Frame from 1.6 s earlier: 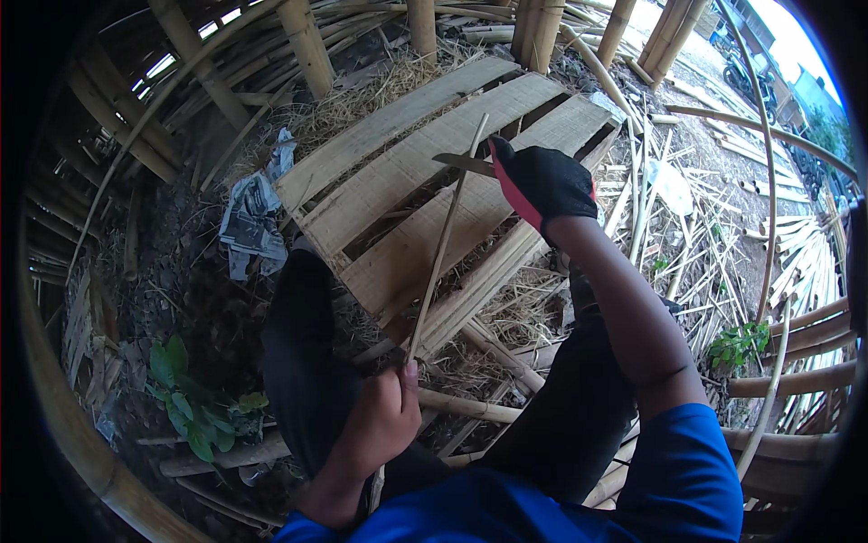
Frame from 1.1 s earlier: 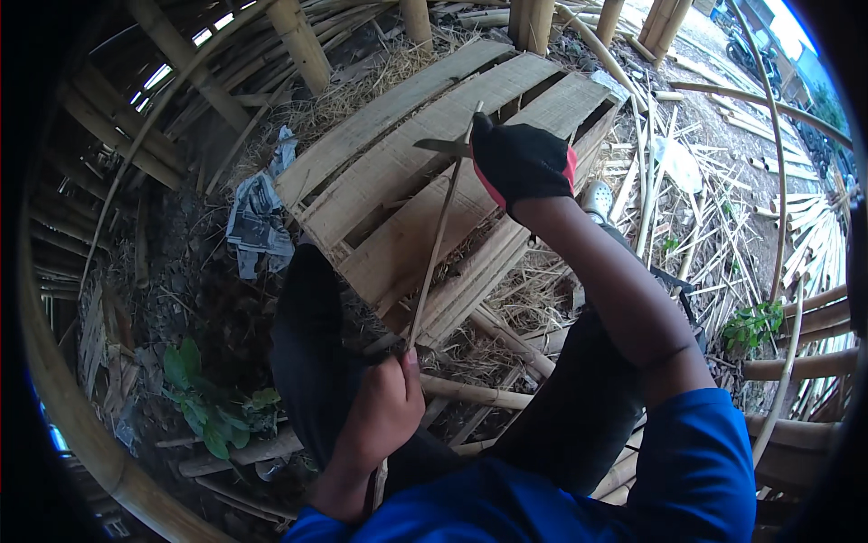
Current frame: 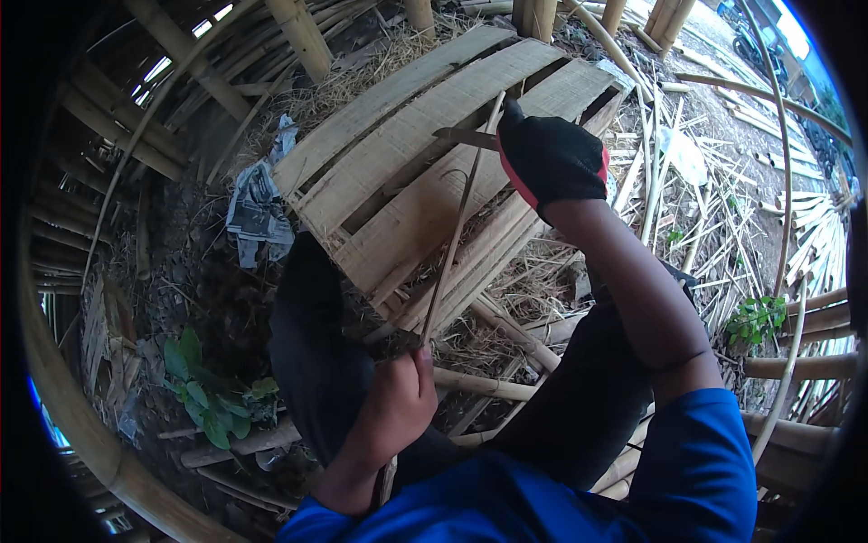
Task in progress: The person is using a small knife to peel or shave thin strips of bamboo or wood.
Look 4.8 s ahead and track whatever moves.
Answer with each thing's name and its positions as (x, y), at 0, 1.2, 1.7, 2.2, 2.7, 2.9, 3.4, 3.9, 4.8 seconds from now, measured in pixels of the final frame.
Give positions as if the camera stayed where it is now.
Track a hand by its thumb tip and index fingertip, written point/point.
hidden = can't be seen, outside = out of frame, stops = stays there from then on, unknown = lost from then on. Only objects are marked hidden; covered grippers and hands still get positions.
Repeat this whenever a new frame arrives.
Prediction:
small knife with green handle: (483, 140) (458, 189) (446, 223) (441, 240) (449, 255) (454, 256) (453, 241) (475, 248) (464, 242)
long thin bamboo strip: (442, 278) (453, 277) (453, 284) (455, 289) (462, 291) (463, 292) (468, 273) (481, 279) (464, 277)
left hand: (428, 346)/(425, 367) (436, 352)/(435, 364) (439, 350)/(439, 362) (440, 354)/(440, 367) (449, 364)/(443, 372) (450, 365)/(443, 372) (441, 356)/(439, 365) (452, 353)/(446, 363) (446, 349)/(438, 361)
right hand: (484, 137)/(504, 163) (487, 185)/(492, 163) (473, 212)/(480, 199) (468, 238)/(467, 213) (475, 248)/(470, 220) (475, 249)/(472, 235) (488, 245)/(483, 254) (502, 249)/(509, 255) (481, 243)/(487, 273)

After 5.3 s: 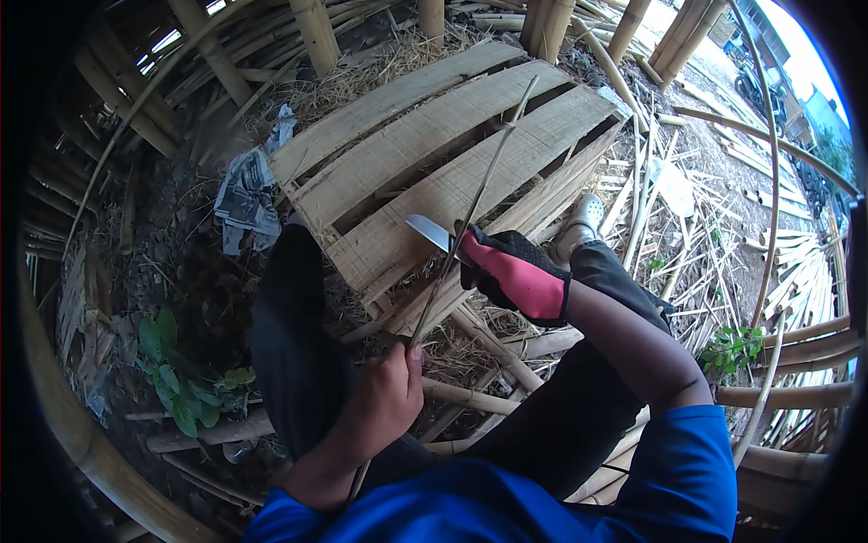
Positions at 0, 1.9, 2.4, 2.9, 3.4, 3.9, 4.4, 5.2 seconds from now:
small knife with green handle: (446, 240) (426, 265) (421, 275) (438, 238) (457, 232) (432, 229) (384, 232) (460, 133)
long thin bamboo strip: (439, 280) (425, 287) (426, 289) (433, 286) (440, 282) (420, 279) (405, 267) (377, 269)
left hand: (419, 348)/(411, 364) (416, 341)/(409, 350) (415, 332)/(410, 346) (419, 325)/(420, 344) (426, 331)/(428, 350) (406, 328)/(414, 356) (373, 311)/(401, 340) (355, 313)/(382, 328)
right hand: (463, 234)/(474, 284) (434, 233)/(448, 239) (435, 265)/(442, 249) (435, 224)/(439, 220) (452, 205)/(441, 227) (439, 194)/(427, 235) (427, 248)/(382, 215) (479, 178)/(460, 162)

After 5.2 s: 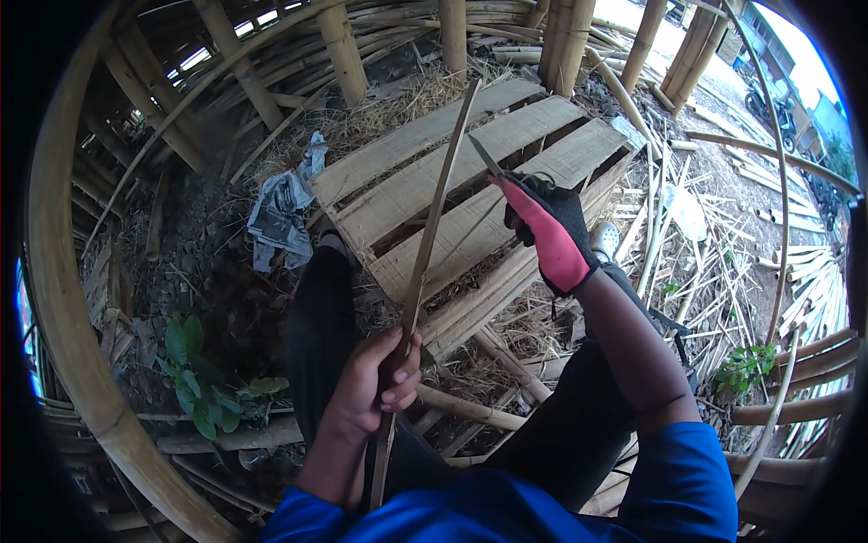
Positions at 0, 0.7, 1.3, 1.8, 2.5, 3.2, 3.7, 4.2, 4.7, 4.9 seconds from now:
small knife with green handle: (494, 167) (496, 134) (492, 187) stops
long thin bamboo strip: (415, 285) (387, 287) (396, 289) (402, 288) (412, 292) (408, 294) (403, 288) (428, 308) (428, 309) (418, 308)
left hand: (393, 324)/(417, 338) (372, 317)/(390, 330) (379, 314)/(400, 328) (390, 318)/(411, 334) (401, 330)/(420, 348) (382, 321)/(410, 345) (421, 242)/(421, 279) (437, 272)/(436, 318) (437, 282)/(437, 317) (433, 260)/(435, 287)
right hand: (507, 206)/(490, 192) (502, 148)/(508, 144) (601, 105)/(611, 94) (439, 282)/(436, 263) (437, 287)/(437, 270) (437, 298)/(427, 286) (430, 318)/(437, 309) (445, 352)/(451, 341) (456, 363)/(450, 356) (441, 368)/(437, 362)

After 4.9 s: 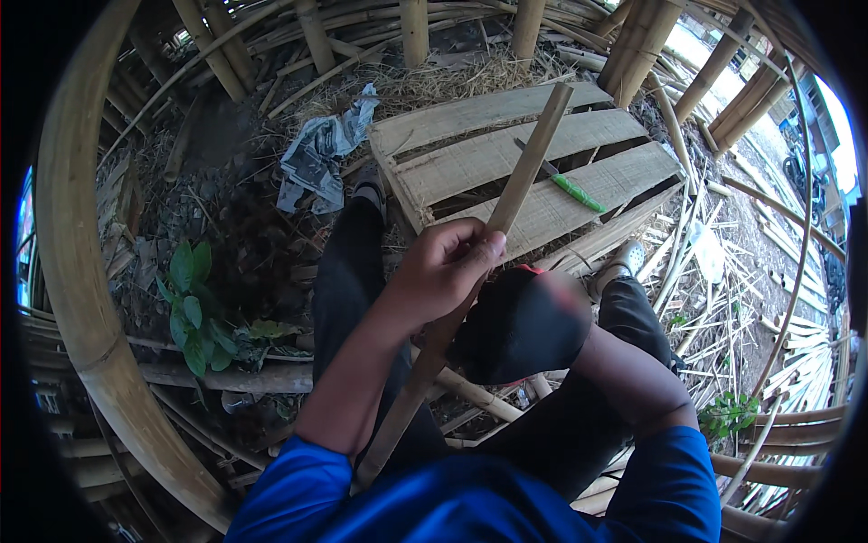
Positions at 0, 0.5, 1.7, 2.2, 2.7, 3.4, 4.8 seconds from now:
small knife with green handle: (559, 178) (559, 178) (559, 178) (559, 178) (559, 178) (559, 178) (445, 289)
long thin bamboo strip: (475, 278) (447, 286) (451, 304) (456, 306) (444, 301) (484, 295) (427, 276)
left hand: (504, 234)/(493, 261) (504, 196)/(477, 216) (503, 214)/(479, 213) (506, 216)/(484, 213) (495, 210)/(478, 202) (492, 298)/(487, 306) (406, 228)/(412, 252)
right hand: (477, 344)/(474, 337) (463, 333)/(465, 328) (461, 342)/(466, 333) (462, 361)/(469, 357) (506, 328)/(521, 322) (637, 134)/(629, 135) (495, 298)/(477, 275)

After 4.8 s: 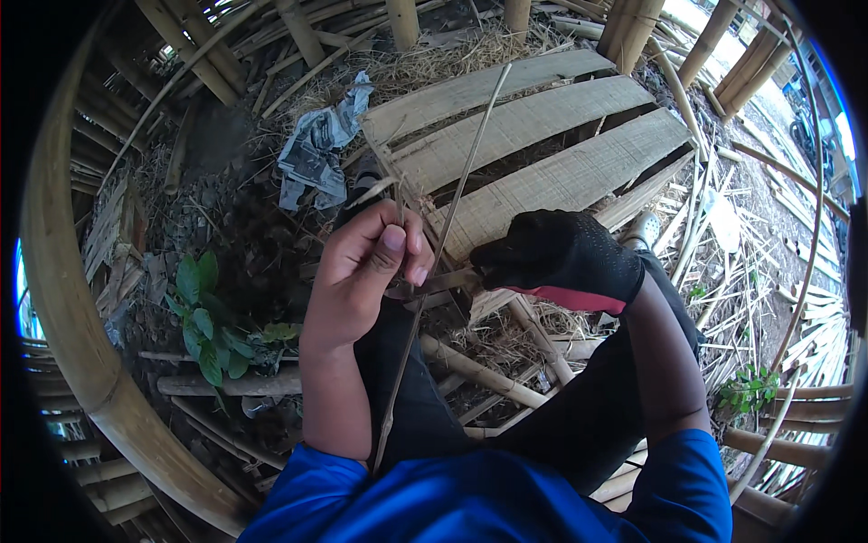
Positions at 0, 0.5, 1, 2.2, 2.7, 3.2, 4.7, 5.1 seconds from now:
small knife with green handle: (454, 280) (496, 299) (469, 264) (482, 249) (502, 217) (507, 220) (502, 230) (495, 222)
long thin bamboo strip: (433, 269) (489, 227) (497, 256) (510, 243) (527, 225) (528, 229) (521, 234) (500, 239)
left hand: (400, 225)/(412, 248) (487, 258)/(478, 290) (497, 385)/(472, 355) (541, 450)/(491, 390) (487, 295)/(479, 267) (491, 290)/(503, 288) (481, 303)/(490, 281) (465, 288)/(462, 292)
right hand: (507, 287)/(487, 263) (505, 310)/(500, 279) (517, 309)/(485, 289) (531, 297)/(501, 274) (545, 268)/(523, 241) (541, 256)/(528, 243) (537, 263)/(521, 255) (522, 255)/(513, 244)

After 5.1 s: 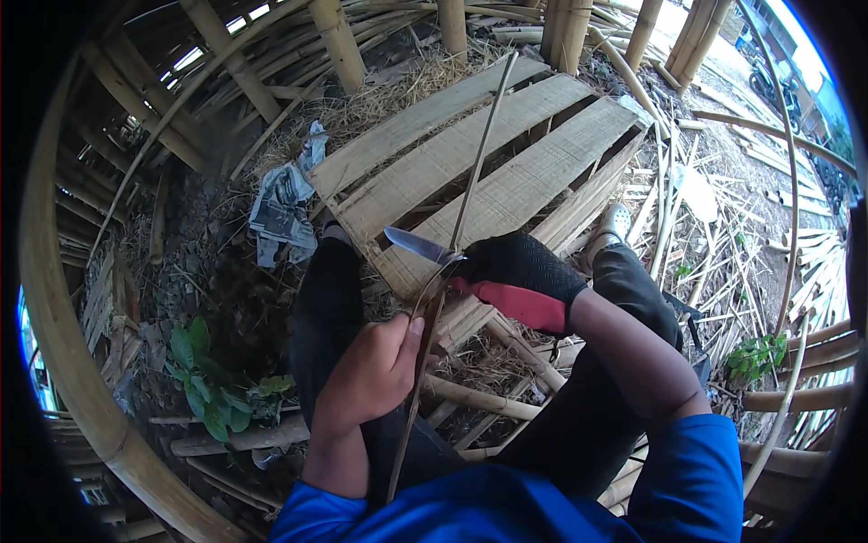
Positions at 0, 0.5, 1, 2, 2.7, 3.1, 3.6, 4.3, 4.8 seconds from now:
small knife with green handle: (439, 254) (439, 257) (438, 285) (433, 273) (432, 275) (427, 272) (433, 253) (437, 250) (435, 262)
long thin bamboo strip: (445, 270) (442, 276) (456, 284) (443, 276) (448, 273) (441, 268) (442, 264) (443, 265) (428, 265)
left hand: (419, 323)/(421, 326) (421, 325)/(412, 338) (418, 356)/(416, 367) (392, 348)/(404, 359) (389, 367)/(381, 382) (382, 366)/(375, 376) (385, 379)/(377, 386) (379, 347)/(390, 363) (417, 402)/(408, 421)
right hand: (467, 281)/(459, 271) (451, 283)/(464, 301) (474, 312)/(461, 309) (460, 298)/(459, 311) (464, 296)/(458, 302) (455, 286)/(458, 278) (463, 273)/(461, 267) (466, 258)/(467, 259) (469, 277)/(461, 285)

